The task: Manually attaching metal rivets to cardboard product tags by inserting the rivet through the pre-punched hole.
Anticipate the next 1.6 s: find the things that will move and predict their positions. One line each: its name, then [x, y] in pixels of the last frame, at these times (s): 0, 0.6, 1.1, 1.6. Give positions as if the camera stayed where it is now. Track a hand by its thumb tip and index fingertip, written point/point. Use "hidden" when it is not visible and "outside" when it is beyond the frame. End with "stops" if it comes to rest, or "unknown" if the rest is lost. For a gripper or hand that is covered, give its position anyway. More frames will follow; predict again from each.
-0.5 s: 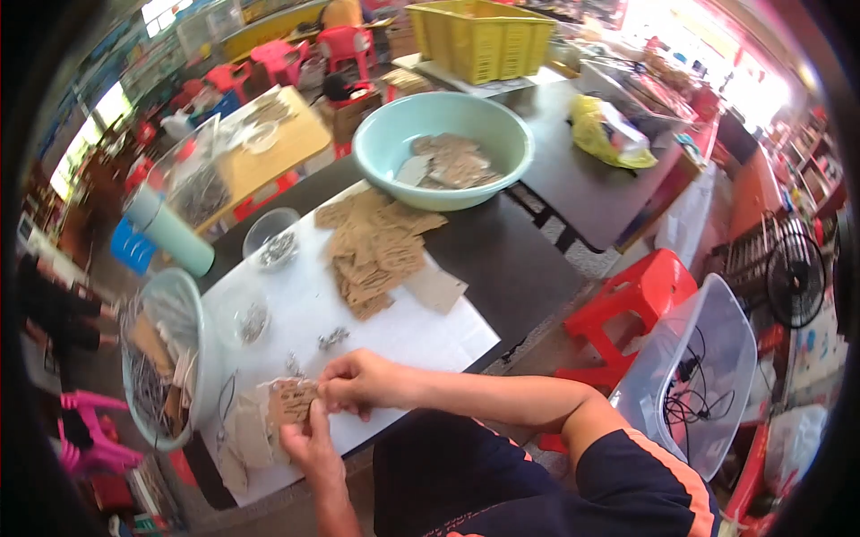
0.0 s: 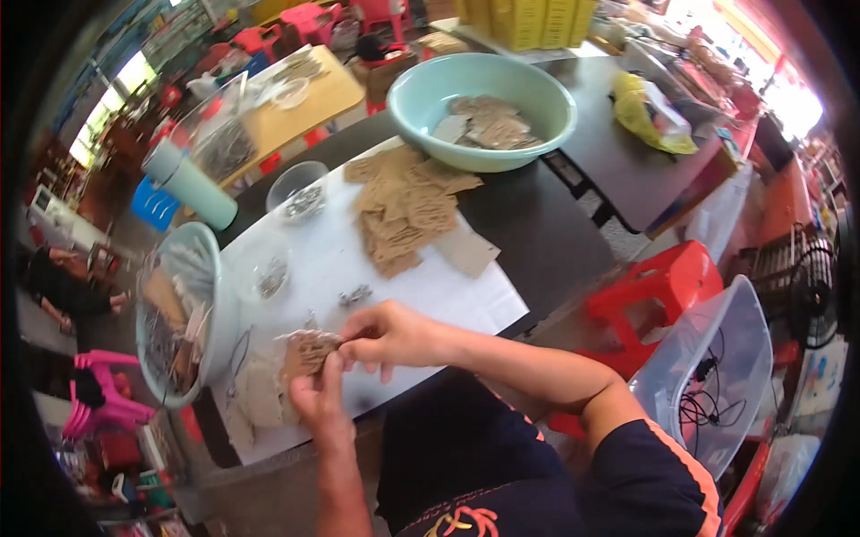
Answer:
left hand: [323, 365]/[323, 356] [333, 352]/[325, 336] [335, 350]/[324, 328] [339, 350]/[316, 324]
right hand: [345, 354]/[341, 358] [341, 343]/[346, 352] [342, 334]/[347, 347] [342, 333]/[354, 349]

